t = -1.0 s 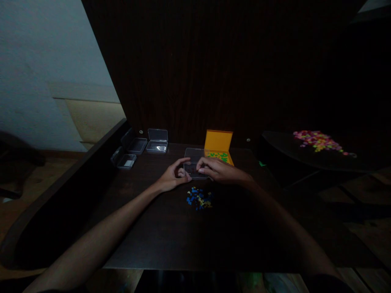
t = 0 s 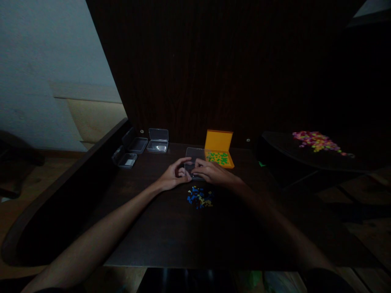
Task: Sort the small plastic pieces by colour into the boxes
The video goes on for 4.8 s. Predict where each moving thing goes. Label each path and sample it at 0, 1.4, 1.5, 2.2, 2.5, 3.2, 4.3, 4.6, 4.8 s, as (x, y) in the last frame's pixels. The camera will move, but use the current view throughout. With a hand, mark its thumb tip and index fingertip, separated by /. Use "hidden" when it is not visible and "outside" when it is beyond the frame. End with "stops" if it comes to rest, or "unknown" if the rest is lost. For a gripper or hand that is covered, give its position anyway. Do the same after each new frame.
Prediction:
right hand: (196, 174)/(192, 176) (209, 196)/(207, 191) (209, 196)/(207, 193) (209, 195)/(206, 192) (208, 194)/(206, 192) (209, 186)/(208, 187) (206, 175)/(207, 179) (205, 174)/(204, 175) (206, 171)/(205, 173)

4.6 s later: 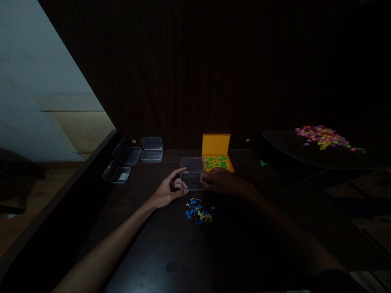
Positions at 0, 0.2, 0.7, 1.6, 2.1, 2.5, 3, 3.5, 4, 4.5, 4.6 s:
right hand: (203, 183)/(203, 184) (203, 181)/(203, 182) (204, 183)/(201, 183) (206, 179)/(199, 178) (206, 177)/(198, 176) (205, 190)/(203, 191) (206, 200)/(204, 202) (206, 202)/(204, 204) (205, 185)/(202, 184) (203, 183)/(199, 181) (202, 183)/(199, 181)

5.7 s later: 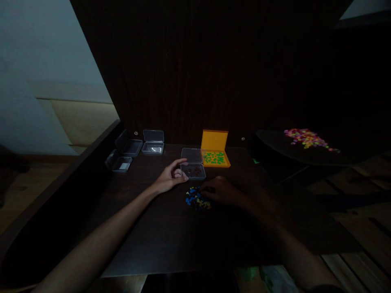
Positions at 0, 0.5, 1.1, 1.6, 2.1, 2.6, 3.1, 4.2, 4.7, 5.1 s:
right hand: (202, 194)/(199, 192) (206, 191)/(205, 190) (204, 191)/(204, 190) (204, 184)/(206, 186) (202, 174)/(204, 175) (201, 172)/(202, 172) (209, 180)/(208, 182) (209, 189)/(209, 190) (202, 172)/(202, 173) (202, 176)/(201, 177)

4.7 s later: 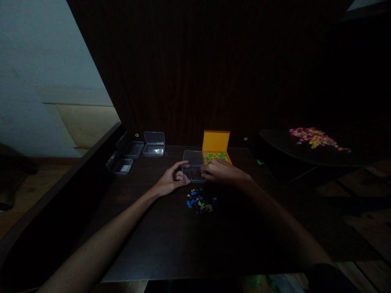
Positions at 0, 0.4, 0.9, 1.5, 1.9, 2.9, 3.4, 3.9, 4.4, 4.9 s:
right hand: (203, 174)/(204, 175) (204, 178)/(203, 179) (202, 180)/(201, 181) (200, 181)/(199, 181) (200, 179)/(201, 176) (201, 192)/(199, 192) (202, 188)/(201, 190) (198, 172)/(197, 172) stops

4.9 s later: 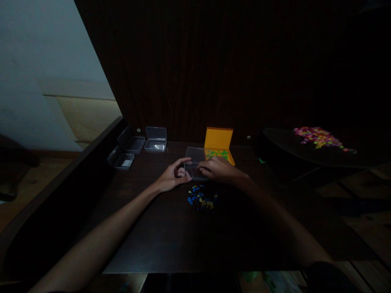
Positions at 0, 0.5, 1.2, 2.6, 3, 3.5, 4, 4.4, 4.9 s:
right hand: (202, 170)/(199, 172) (206, 188)/(202, 190) (204, 187)/(204, 190) (193, 173)/(191, 173) (195, 172)/(192, 172) (202, 185)/(198, 186) (200, 184)/(200, 188) (196, 169)/(194, 168) (193, 170)/(190, 171)

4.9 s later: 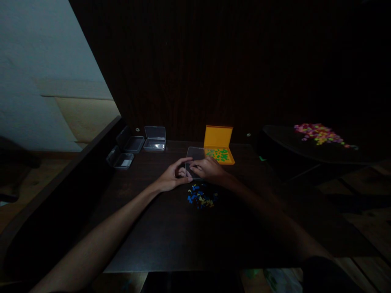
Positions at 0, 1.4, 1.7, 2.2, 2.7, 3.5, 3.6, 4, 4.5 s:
right hand: (193, 169)/(190, 170) (202, 187)/(202, 192) (200, 188)/(202, 191) (201, 187)/(203, 190) (200, 185)/(201, 187) (200, 187)/(201, 189) (200, 186)/(200, 189) (198, 185)/(200, 186) (193, 171)/(193, 173)

